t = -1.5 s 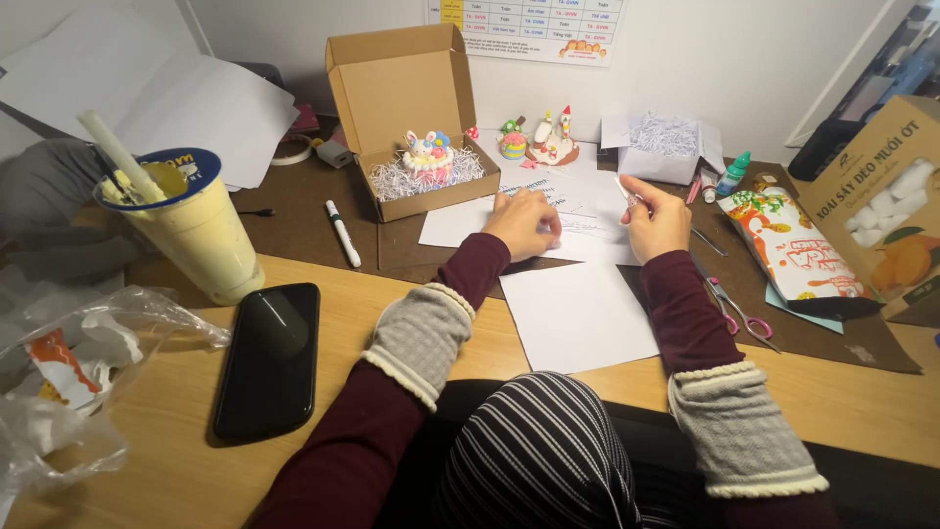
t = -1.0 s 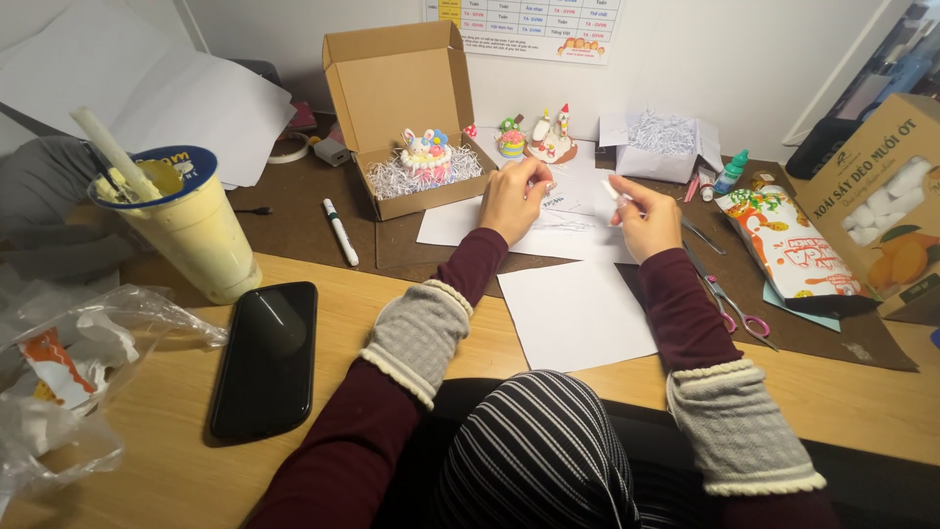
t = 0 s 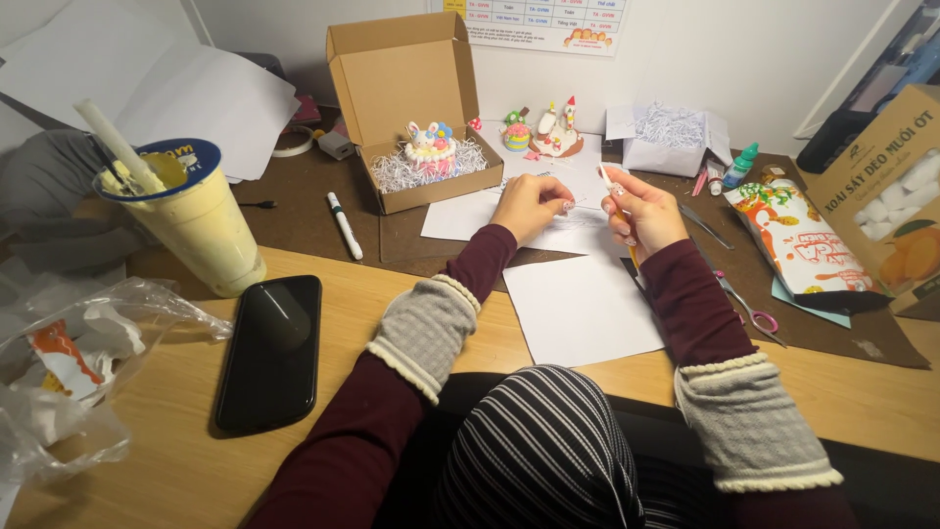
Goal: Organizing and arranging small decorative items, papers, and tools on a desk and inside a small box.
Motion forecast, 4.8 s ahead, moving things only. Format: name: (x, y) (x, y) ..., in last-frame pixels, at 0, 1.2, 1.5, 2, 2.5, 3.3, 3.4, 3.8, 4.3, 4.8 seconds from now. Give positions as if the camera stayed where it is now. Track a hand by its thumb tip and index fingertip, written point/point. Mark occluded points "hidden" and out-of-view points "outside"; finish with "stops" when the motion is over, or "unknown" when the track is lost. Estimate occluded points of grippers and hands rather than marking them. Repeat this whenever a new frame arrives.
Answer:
yellow craft tool with white tips: (620, 215) (646, 196) (605, 227) (610, 225) (609, 228) (620, 209) (660, 189) (663, 187) (658, 186) (655, 185)
thin white paper strip: (579, 207) (572, 198) (573, 188) (581, 205) (580, 203) (569, 205) (567, 206) hidden hidden hidden
left hand: (566, 205)/(570, 202) (565, 198)/(569, 190) (571, 192)/(573, 186) (571, 204)/(573, 199) (569, 199)/(575, 195) (568, 205)/(567, 209) (567, 206)/(566, 211) (467, 142)/(472, 141) (445, 146)/(439, 156) (487, 155)/(479, 120)
right hand: (612, 191)/(605, 169) (649, 189)/(646, 164) (594, 208)/(579, 177) (602, 203)/(586, 174) (600, 207)/(582, 177) (623, 202)/(604, 170) (671, 182)/(663, 147) (670, 183)/(666, 150) (665, 181)/(659, 150) (661, 184)/(653, 153)

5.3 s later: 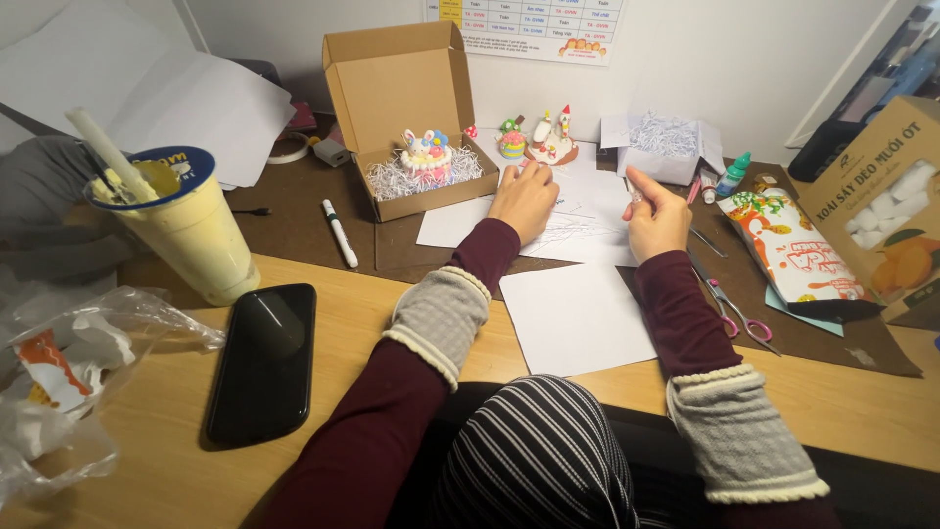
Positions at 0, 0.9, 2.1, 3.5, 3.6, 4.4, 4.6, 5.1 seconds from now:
yellow craft tool with white tips: (635, 211) (611, 236) (607, 237) (628, 221) (613, 233) (634, 207) stops
thin white paper strip: hidden (586, 188) (573, 201) (574, 201) (577, 199) hidden hidden hidden
left hand: (548, 204)/(549, 201) (575, 200)/(579, 197) (570, 202)/(573, 197) (569, 195)/(570, 198) (570, 192)/(572, 195) (467, 140)/(459, 149) (454, 158)/(459, 153) (505, 178)/(503, 179)
right hand: (642, 200)/(630, 170) (599, 212)/(588, 183) (594, 216)/(580, 192) (622, 203)/(619, 170) (600, 214)/(593, 180) (640, 202)/(630, 175) (640, 204)/(630, 176) (634, 206)/(624, 180)

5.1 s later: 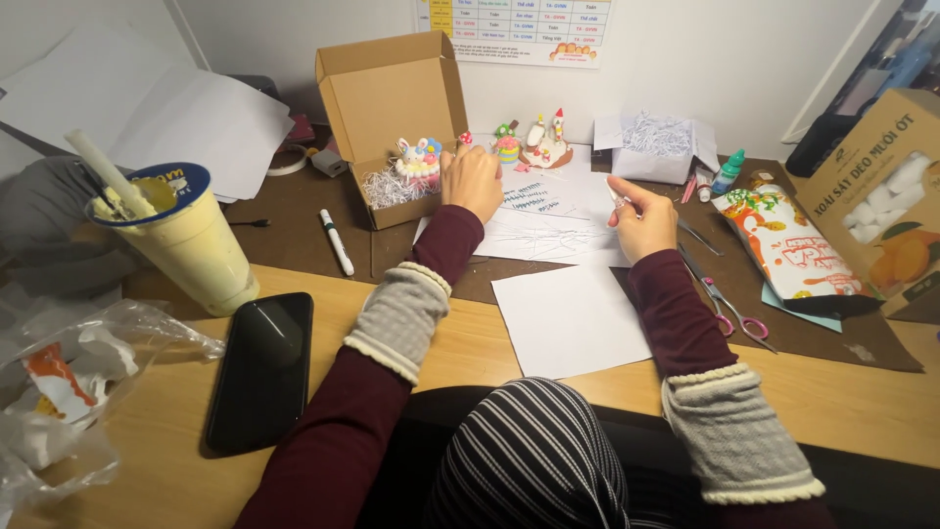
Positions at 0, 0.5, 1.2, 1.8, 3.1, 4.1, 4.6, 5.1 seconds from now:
yellow craft tool with white tips: (623, 210) (617, 211) (617, 211) (626, 230) (615, 229) (591, 241) (592, 236) (595, 227)
left hand: (496, 181)/(495, 181) (508, 193)/(508, 190) (406, 143)/(417, 143) (554, 263)/(548, 250) (526, 237)/(530, 228) (560, 214)/(564, 206) (552, 206)/(558, 204) (551, 207)/(549, 216)
right hand: (624, 204)/(613, 179) (624, 207)/(611, 182) (622, 208)/(607, 183) (624, 206)/(619, 185) (604, 206)/(596, 184) (577, 219)/(563, 197) (580, 214)/(564, 193) (594, 217)/(577, 192)

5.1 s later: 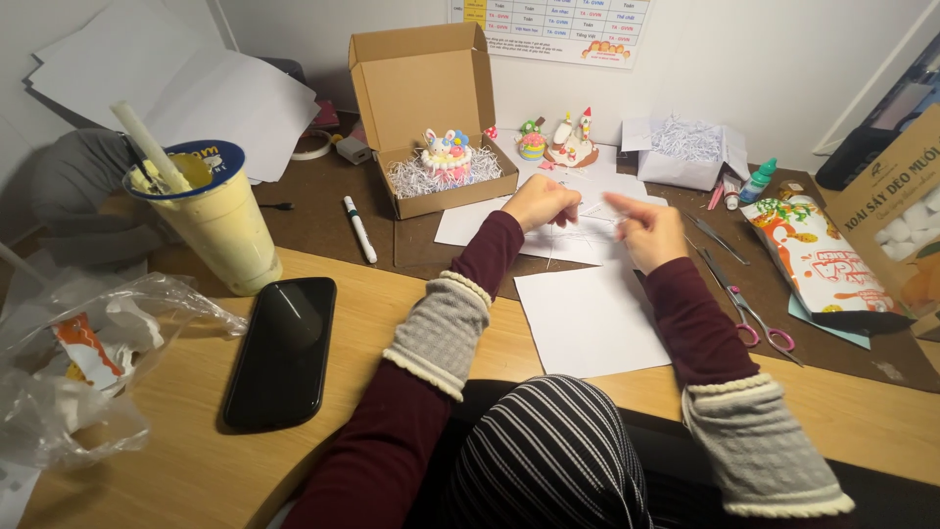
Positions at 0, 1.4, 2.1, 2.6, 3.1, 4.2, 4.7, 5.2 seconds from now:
yellow craft tool with white tips: (626, 231) (646, 210) (625, 234) (623, 233) (623, 229) (617, 233) (647, 208) (639, 212)
left hand: (582, 208)/(579, 217) (477, 155)/(475, 158) (584, 196)/(587, 194) (591, 201)/(589, 205) (585, 200)/(587, 206) (589, 201)/(587, 204) (574, 183)/(570, 189) (455, 165)/(450, 153)
right hand: (625, 221)/(609, 194) (648, 206)/(645, 178) (617, 211)/(599, 194) (618, 212)/(603, 192) (618, 211)/(603, 192) (607, 219)/(596, 194) (647, 201)/(644, 177) (636, 210)/(633, 184)

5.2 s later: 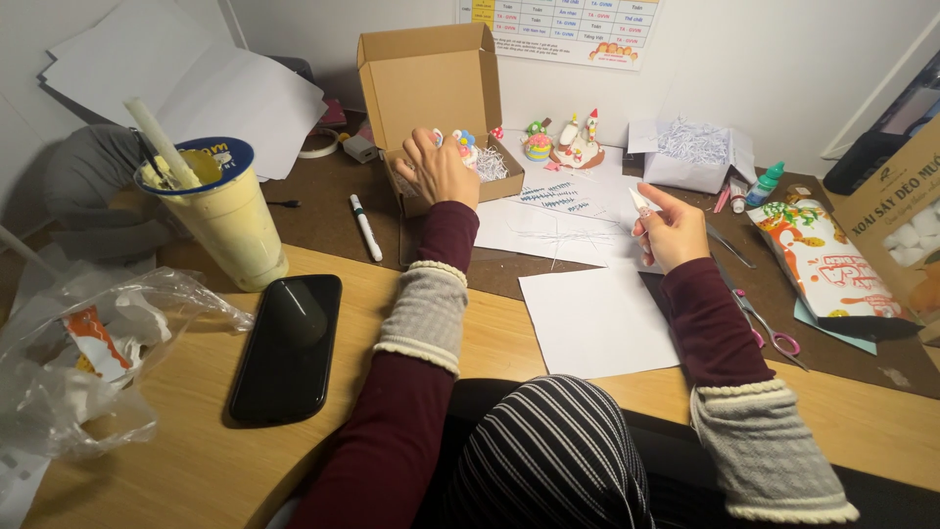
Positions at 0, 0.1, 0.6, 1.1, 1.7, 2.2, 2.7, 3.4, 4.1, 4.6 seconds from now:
yellow craft tool with white tips: (646, 215) (646, 214) (641, 218) (641, 219) (626, 245) (629, 248) (641, 237) (621, 245) (623, 245) (668, 207)
thin white paper strip: hidden hidden hidden (591, 202) (602, 196) (599, 203) (607, 217) (600, 221) (599, 215) hidden
left hand: (462, 165)/(457, 153) (463, 164)/(457, 135) (554, 246)/(554, 238) (556, 207)/(562, 203) (562, 208)/(567, 203) (560, 209)/(569, 204) (587, 216)/(594, 209) (596, 214)/(595, 223) (594, 209)/(601, 212) (527, 165)/(529, 169)
right hand: (643, 213)/(641, 187) (643, 213)/(641, 186) (639, 217)/(635, 195) (641, 219)/(638, 197) (620, 234)/(608, 218) (621, 230)/(611, 211) (632, 212)/(617, 189) (613, 226)/(599, 203) (613, 226)/(598, 199) (674, 207)/(670, 181)

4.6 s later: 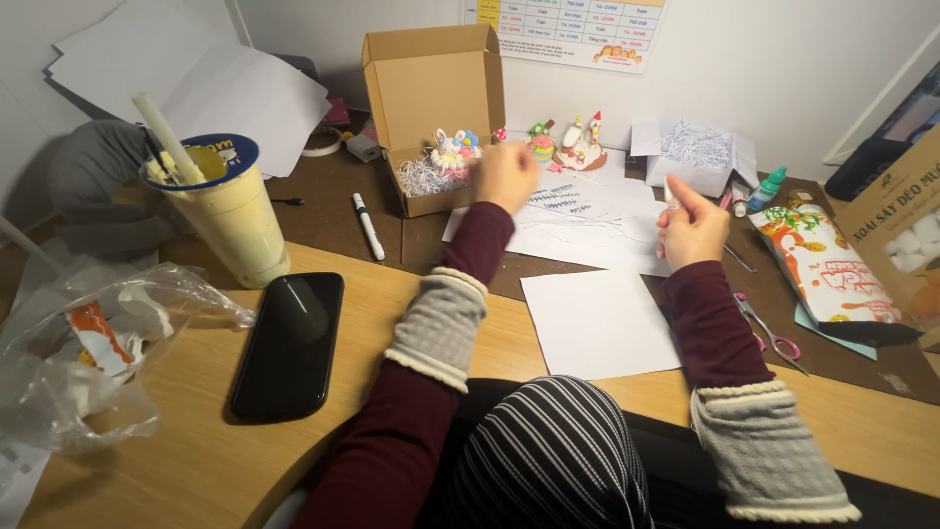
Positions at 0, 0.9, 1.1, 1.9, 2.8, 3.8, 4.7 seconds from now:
yellow craft tool with white tips: (670, 207) (678, 212) (677, 212) (658, 243) (686, 228) (656, 239) (651, 233)
thin white paper strip: hidden hidden hidden (622, 213) (642, 136) (627, 207) (625, 205)
left hand: (530, 164)/(532, 168) (601, 222)/(603, 206) (602, 230)/(597, 225) (601, 205)/(600, 204) (585, 162)/(564, 152) (618, 216)/(621, 216) (618, 202)/(622, 201)
right hand: (676, 207)/(672, 181) (681, 205)/(681, 183) (681, 205)/(680, 183) (652, 220)/(644, 200) (691, 192)/(690, 159) (647, 210)/(641, 185) (644, 207)/(638, 180)

